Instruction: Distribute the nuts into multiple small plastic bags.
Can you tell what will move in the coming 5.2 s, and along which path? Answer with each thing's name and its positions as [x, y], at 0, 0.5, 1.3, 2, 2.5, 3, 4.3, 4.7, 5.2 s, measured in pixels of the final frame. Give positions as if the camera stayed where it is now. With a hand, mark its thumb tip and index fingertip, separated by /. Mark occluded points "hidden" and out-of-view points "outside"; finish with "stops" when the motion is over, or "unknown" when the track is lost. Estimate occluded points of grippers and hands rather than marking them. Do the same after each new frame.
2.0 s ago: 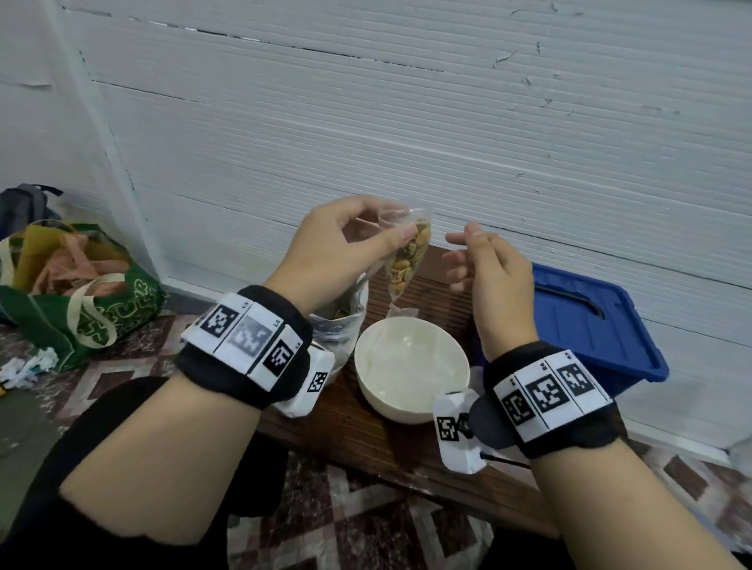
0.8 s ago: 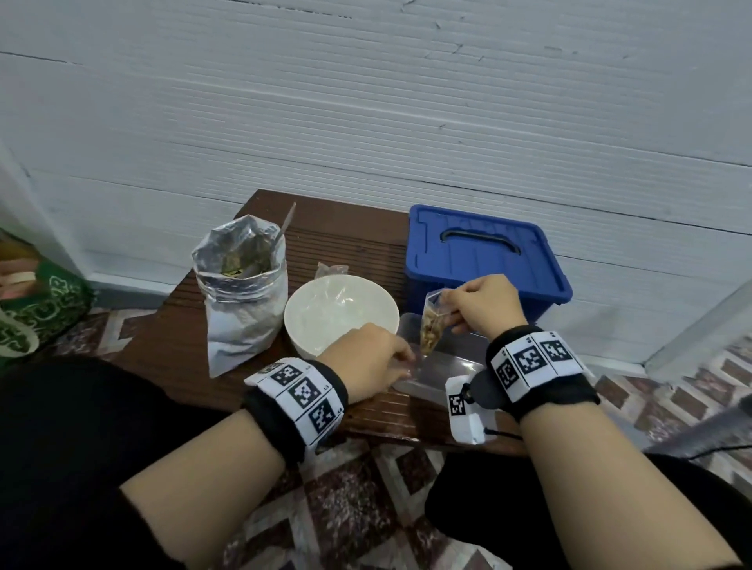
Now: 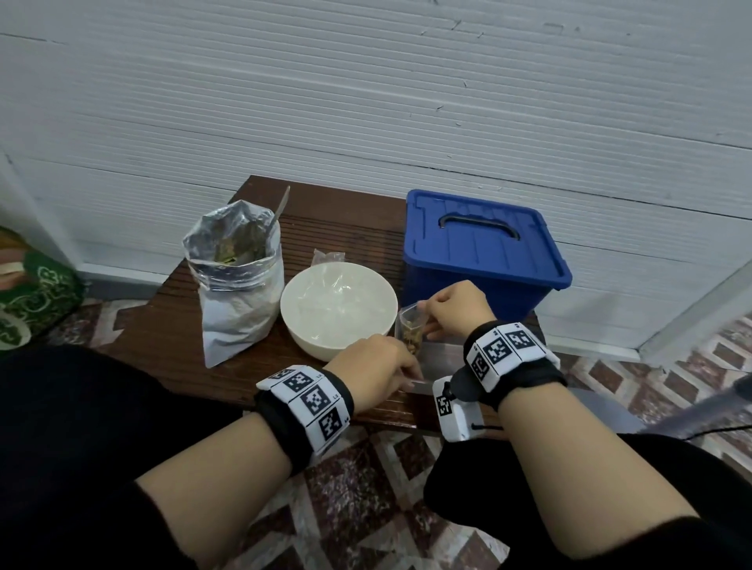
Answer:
small clear plastic bag: hidden hidden hidden [362, 252] [374, 272] [371, 286] [371, 268] [354, 238] [225, 166]
left hand: [414, 386]/[422, 380] [405, 341]/[399, 337] [365, 310]/[364, 316] [341, 249]/[349, 255] [360, 269]/[341, 254] [403, 319]/[390, 266] [394, 300]/[382, 246] [379, 264]/[361, 223] [268, 182]/[234, 157]
right hand: [418, 306]/[420, 318] [414, 304]/[414, 313] [413, 291]/[412, 301] [386, 286]/[387, 273] [404, 270]/[403, 251] [387, 263]/[392, 249] [393, 261]/[391, 240] [388, 219]/[381, 229] [296, 198]/[301, 197]

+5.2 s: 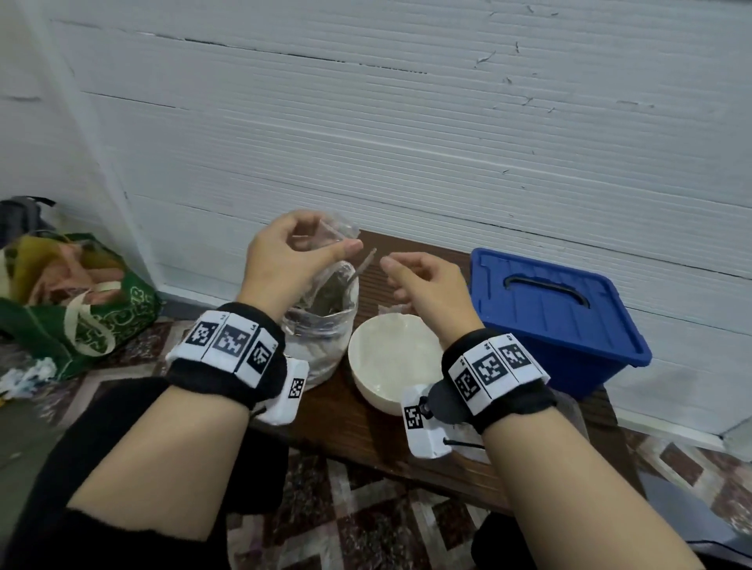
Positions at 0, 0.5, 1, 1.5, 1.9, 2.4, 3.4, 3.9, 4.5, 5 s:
small clear plastic bag: [329, 233] [306, 247] [316, 253] [292, 245] [302, 271] [315, 269] [299, 243] [301, 247] [295, 247] [307, 268]
metal spoon: [363, 264] [350, 268] [360, 284] [365, 273] [381, 254] [365, 246] [332, 269] [337, 278] [366, 276] [379, 244]
left hand: [364, 248]/[336, 225] [342, 259]/[320, 249] [347, 267]/[327, 255] [320, 270]/[304, 247] [320, 297]/[311, 271] [349, 291]/[332, 268] [323, 257]/[307, 248] [326, 259]/[309, 251] [318, 265]/[303, 252] [325, 289]/[314, 266]
right hand: [382, 260]/[385, 259] [364, 250]/[356, 256] [370, 264]/[358, 278] [408, 240]/[388, 248] [425, 226]/[405, 230] [395, 219]/[373, 227] [336, 258]/[331, 264] [343, 269]/[339, 280] [404, 238]/[387, 249] [422, 205]/[400, 215]

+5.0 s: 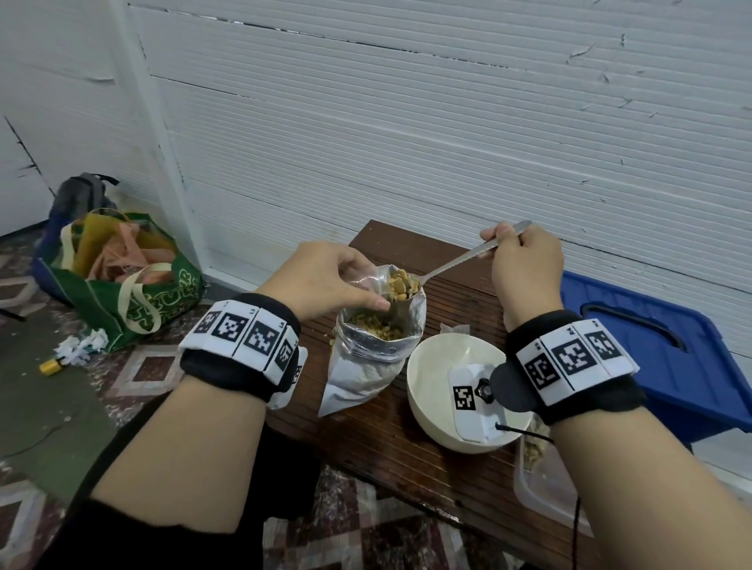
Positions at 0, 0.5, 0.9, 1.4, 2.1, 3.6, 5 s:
small clear plastic bag: [374, 283] [382, 281] [354, 251] [362, 256] [363, 261] [374, 273] [441, 271]
metal spoon: [452, 262] [435, 252] [455, 230] [395, 284] [427, 298] [436, 241] hidden
left hand: [393, 309]/[380, 281] [410, 303]/[394, 281] [383, 264]/[365, 263] [399, 272]/[378, 266] [390, 276]/[376, 265] [401, 286]/[386, 268] [456, 248]/[445, 236]
right hand: [510, 224]/[482, 233] [477, 220]/[452, 229] [521, 200]/[495, 208] [405, 278]/[395, 281] [459, 265]/[440, 278] [481, 206]/[456, 216] [483, 259]/[466, 274]

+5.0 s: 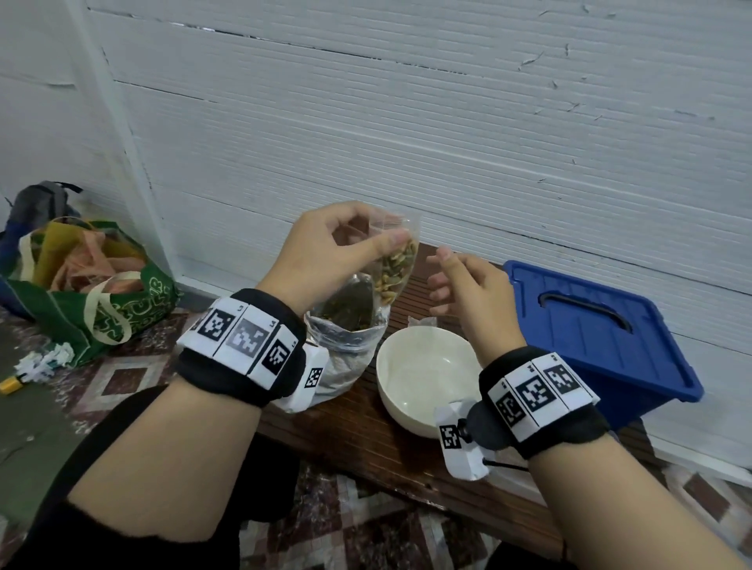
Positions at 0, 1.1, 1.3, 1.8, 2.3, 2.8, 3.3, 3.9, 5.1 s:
small clear plastic bag: [394, 259] [547, 431] [545, 432] [544, 436] stops
small clear plastic bag: hidden hidden hidden hidden hidden hidden hidden [436, 341] [512, 377]
left hand: [408, 238]/[399, 228] [543, 416]/[523, 398] [537, 416]/[523, 396] [538, 425]/[518, 413] [541, 429]/[522, 401] [501, 417]/[476, 388] [471, 396]/[458, 376] [464, 380]/[465, 386] [489, 361]/[485, 361]
right hand: [439, 249]/[425, 265] [593, 365]/[567, 377] [591, 366]/[565, 377] [586, 367]/[561, 377] [583, 368]/[558, 379] [575, 368]/[550, 380] [576, 369]/[552, 380] [572, 368]/[548, 379] [545, 376]/[540, 379]

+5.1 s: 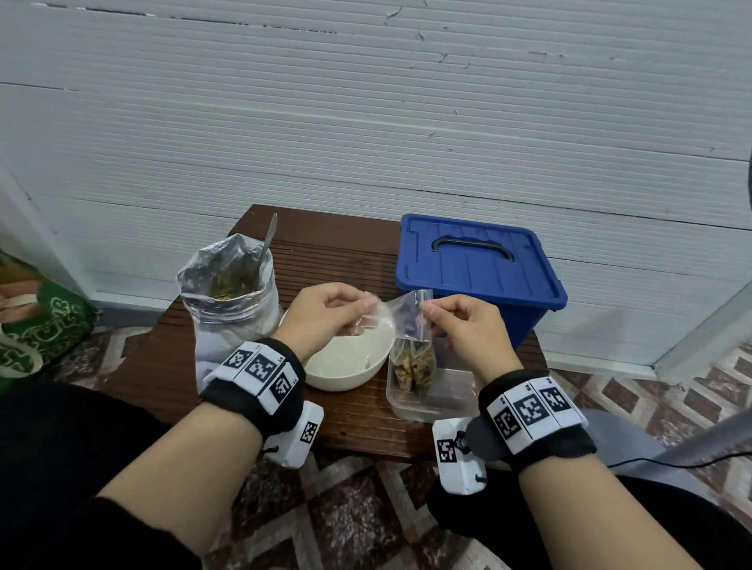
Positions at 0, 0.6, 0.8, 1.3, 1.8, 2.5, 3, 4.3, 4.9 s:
small clear plastic bag: [397, 315] [396, 314] [404, 317] [400, 310] [340, 259] [185, 214] [187, 232] [175, 245] [199, 253]
metal spoon: [268, 239] [268, 239] [268, 239] [268, 239] [268, 239] [259, 237] [225, 253] [282, 228] [255, 212]
left hand: [373, 304]/[370, 305] [413, 338]/[390, 263] [425, 354]/[421, 281] [419, 325]/[410, 296] [365, 281]/[356, 247] [221, 222]/[200, 206] [222, 239]/[209, 234] [210, 260]/[198, 243] [236, 268]/[224, 243]
right hand: [426, 308]/[422, 311] [429, 308]/[427, 313] [422, 308]/[420, 314] [427, 304]/[421, 306] [390, 271]/[381, 276] [257, 225]/[275, 224] [237, 253]/[236, 258] [331, 190]/[307, 204] [291, 173]/[270, 190]

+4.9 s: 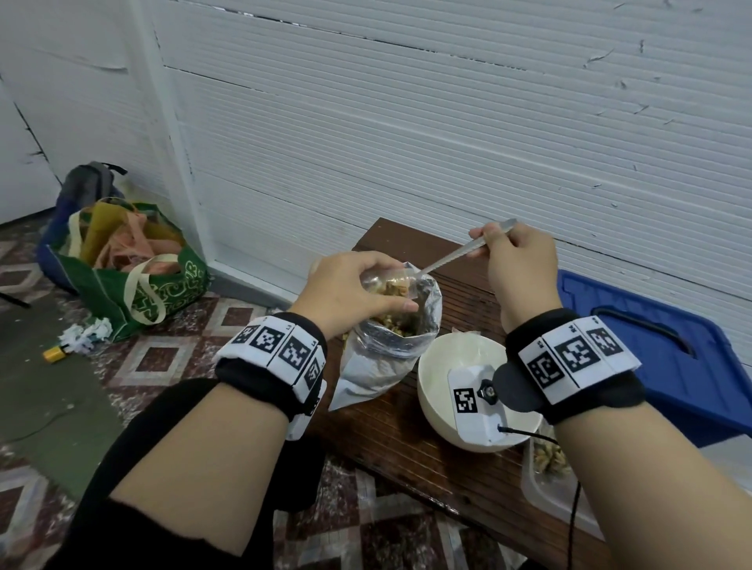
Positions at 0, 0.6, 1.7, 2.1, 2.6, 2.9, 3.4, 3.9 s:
small clear plastic bag: [391, 286] [369, 255] [373, 260] [374, 267] [384, 283] [393, 288] [376, 268] [377, 267]
metal spoon: [450, 256] [478, 243] [441, 300] [470, 282] [468, 265] [452, 257] [486, 242] [421, 289]
left hand: [432, 314]/[410, 278] [392, 263]/[378, 263] [401, 272]/[388, 269] [403, 281]/[389, 266] [413, 312]/[401, 272] [423, 311]/[409, 278] [403, 273]/[391, 268] [404, 272]/[391, 269]
right hand: [493, 224]/[466, 235] [543, 206]/[516, 214] [475, 271]/[454, 283] [521, 254]/[497, 260] [523, 230]/[498, 237] [489, 227]/[464, 236] [554, 210]/[527, 219] [427, 284]/[414, 283]

